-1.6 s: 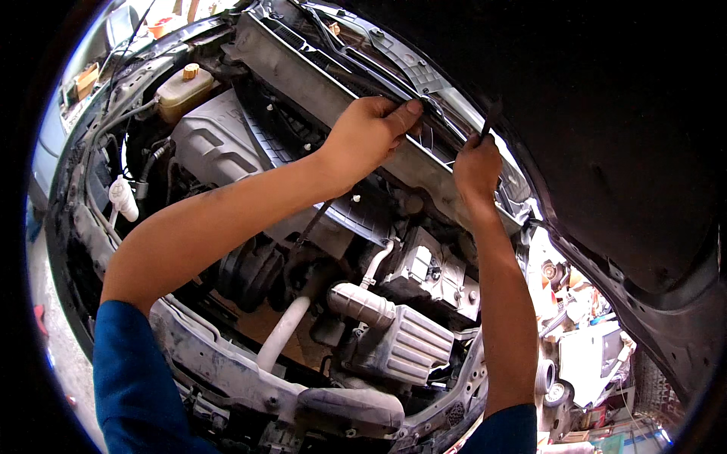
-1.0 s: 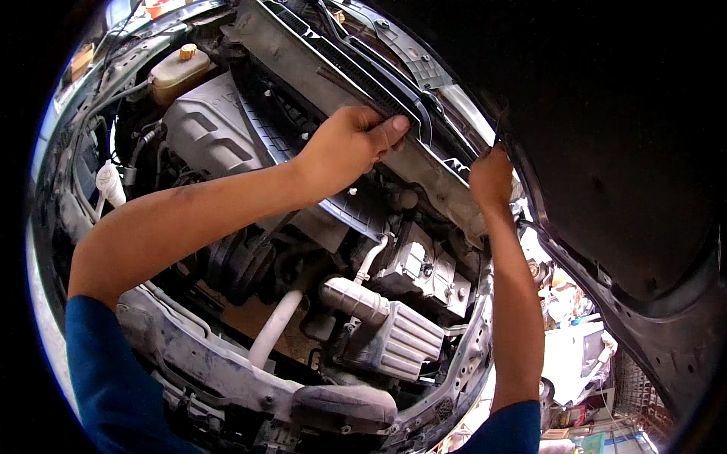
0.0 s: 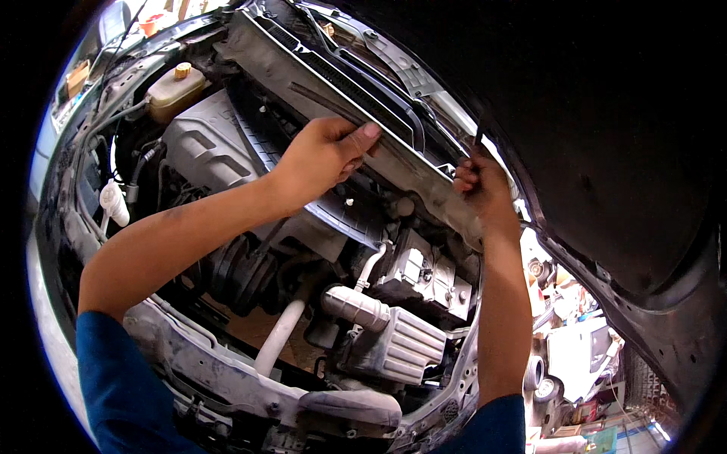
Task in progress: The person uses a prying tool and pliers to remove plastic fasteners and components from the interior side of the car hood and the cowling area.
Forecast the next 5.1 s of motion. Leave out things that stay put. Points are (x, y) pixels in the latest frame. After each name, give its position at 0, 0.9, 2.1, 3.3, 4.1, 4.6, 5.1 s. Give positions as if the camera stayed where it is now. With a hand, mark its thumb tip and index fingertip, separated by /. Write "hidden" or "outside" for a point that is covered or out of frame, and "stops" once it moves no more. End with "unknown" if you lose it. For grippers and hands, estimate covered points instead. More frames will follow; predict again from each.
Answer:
T-handle socket wrench: (312, 179) (425, 105) (449, 95) (429, 93) hidden hidden (333, 74)
flat metal pry bar: (477, 142) (460, 137) (483, 141) (491, 146) (485, 187) (461, 209) (406, 299)
left hand: (379, 122)/(369, 160) (488, 82)/(476, 94) (480, 91)/(466, 85) (444, 96)/(429, 100) (422, 80)/(400, 79) (419, 88)/(399, 83) (359, 93)/(346, 80)
right hand: (473, 148)/(473, 150) (446, 154)/(452, 142) (471, 175)/(482, 153) (505, 168)/(500, 151) (502, 215)/(499, 196) (480, 237)/(474, 217) (422, 335)/(421, 315)

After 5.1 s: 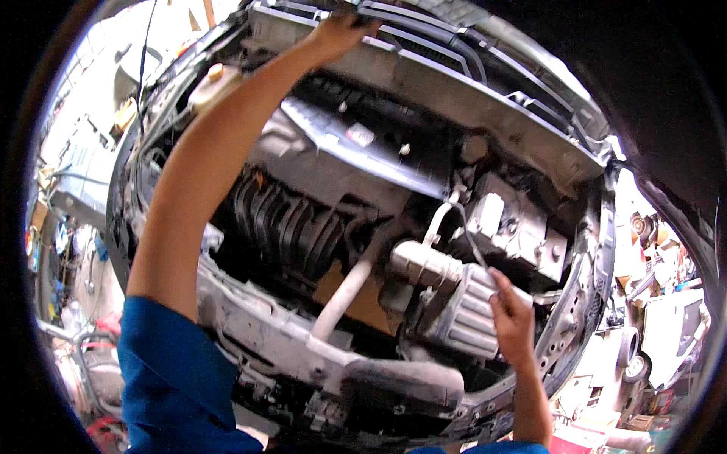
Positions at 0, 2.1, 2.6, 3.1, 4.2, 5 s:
T-handle socket wrench: (346, 25) (350, 154) (336, 156) (246, 170) hidden outside
flat metal pry bar: (478, 254) (539, 50) (475, 82) (610, 243) (536, 438) (572, 238)
left hand: (380, 33)/(365, 27) (389, 99)/(396, 123) (365, 89)/(372, 117) (269, 15)/(298, 66) unknown
right hand: (495, 299)/(495, 274) (551, 69)/(533, 64) (492, 114)/(485, 117) (607, 315)/(595, 282) outside/(520, 445) (500, 410)/(572, 319)

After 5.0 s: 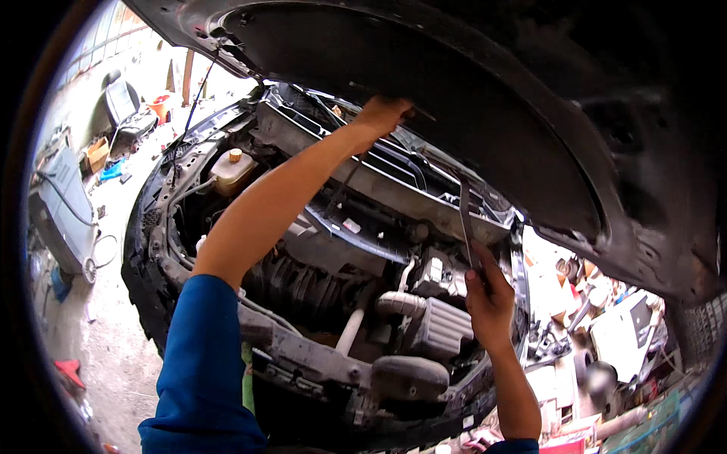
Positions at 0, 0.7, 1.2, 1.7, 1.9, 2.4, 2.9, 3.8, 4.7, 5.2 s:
T-handle socket wrench: (367, 149) (362, 154) (323, 156) (345, 156) (345, 154) (360, 148) (394, 108) (405, 99) (401, 104) (415, 104)
flat metal pry bar: (469, 236) (428, 146) (416, 139) (456, 135) (463, 128) (430, 137) (420, 137) (452, 133) (423, 133) (429, 134)
left hand: (410, 103)/(409, 116) (404, 108)/(402, 122) (367, 117)/(363, 130) (381, 116)/(381, 130) (382, 118)/(381, 133) (390, 104)/(393, 118) (424, 96)/(417, 103) (426, 96)/(416, 99) (423, 99)/(413, 101) (433, 101)/(424, 110)
right hand: (470, 279)/(475, 252) (421, 167)/(430, 151) (403, 155)/(414, 136) (459, 141)/(455, 131) (471, 137)/(465, 128) (423, 156)/(427, 140) (410, 155)/(418, 139) (455, 148)/(450, 130) (413, 163)/(425, 133) (428, 166)/(432, 132)

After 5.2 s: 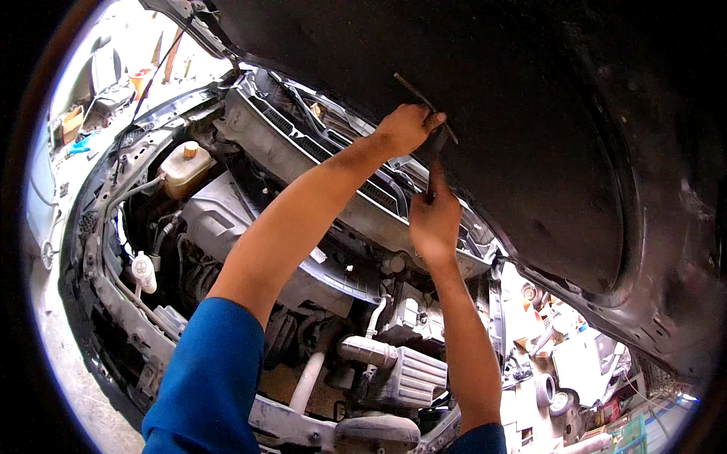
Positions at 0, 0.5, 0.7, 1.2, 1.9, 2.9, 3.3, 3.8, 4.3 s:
T-handle socket wrench: (418, 116) (418, 117) (418, 117) (416, 121) (407, 129) (403, 134) (387, 159) (392, 164) (394, 155)
flat metal pry bar: (435, 159) (483, 163) (483, 165) (475, 157) (470, 159) (438, 161) (465, 163) (477, 158) (479, 153)
left hand: (444, 116)/(428, 124) (444, 114)/(430, 118) (444, 114)/(430, 121) (443, 110)/(434, 124) (439, 111)/(431, 128) (432, 109)/(432, 128) (435, 107)/(434, 132) (431, 109)/(432, 130) (402, 144)/(400, 168)
right hand: (426, 201)/(438, 157) (493, 184)/(475, 156) (480, 165)/(459, 124) (487, 188)/(484, 154) (477, 172)/(488, 180) (440, 170)/(436, 182) (473, 177)/(478, 189) (480, 153)/(494, 169) (481, 150)/(497, 167)

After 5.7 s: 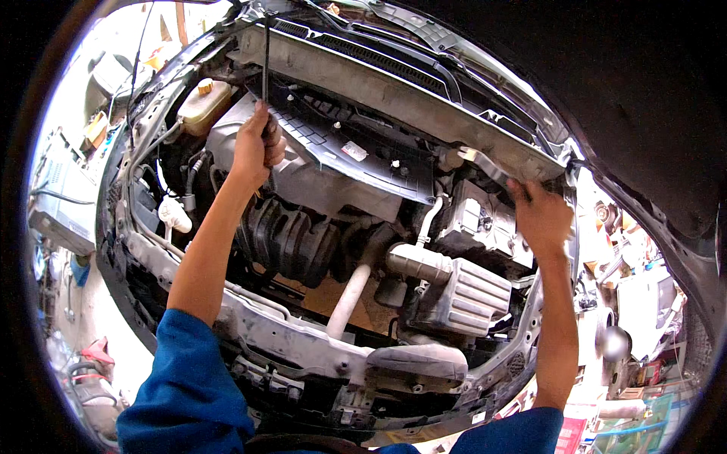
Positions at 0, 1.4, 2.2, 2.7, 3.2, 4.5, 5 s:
T-handle socket wrench: (266, 100) (154, 214) (478, 402) outside (496, 445) (488, 431) (478, 412)
flat metal pry bar: (503, 178) (501, 217) (502, 408) outside (514, 449) (499, 433) (491, 409)
black hood insulation liner: (613, 57) (613, 57) (613, 57) (551, 15) (528, 40) (551, 30) (544, 32)
left hand: (260, 102)/(267, 130) (147, 239)/(160, 267) (417, 433)/(394, 445) unknown
right hand: (512, 184)/(528, 195) (500, 230)/(500, 231) (470, 425)/(465, 402) outside/(485, 449) (495, 444)/(491, 437) (487, 429)/(483, 423) (477, 414)/(470, 408)

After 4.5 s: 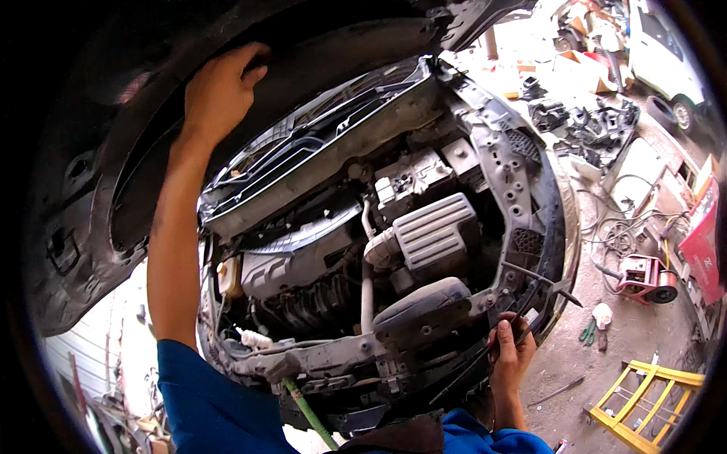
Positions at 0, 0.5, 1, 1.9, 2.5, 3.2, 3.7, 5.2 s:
T-handle socket wrench: (513, 325) (493, 313) (510, 315) (496, 320) (550, 332) (550, 391) (629, 259) (399, 118)
flat metal pry bar: (534, 318) (511, 301) (529, 303) (515, 314) (570, 318) (559, 384) (644, 245) (407, 69)
black hood insulation liner: (261, 85) (265, 83) (284, 122) (262, 65) (249, 113) stops
left hand: (265, 69)/(263, 49) (367, 66)/(375, 49) (378, 130)/(379, 115) (323, 7)/outside (449, 179)/(464, 156) (546, 392)/(557, 377) (613, 229)/(622, 228) (404, 118)/(398, 114)
right hand: (506, 324)/(502, 320) (487, 315)/(480, 314) (501, 317)/(495, 315) (486, 328)/(479, 327) (543, 342)/(533, 337) (557, 409)/(557, 405) (645, 259)/(640, 259) (410, 72)/(397, 62)

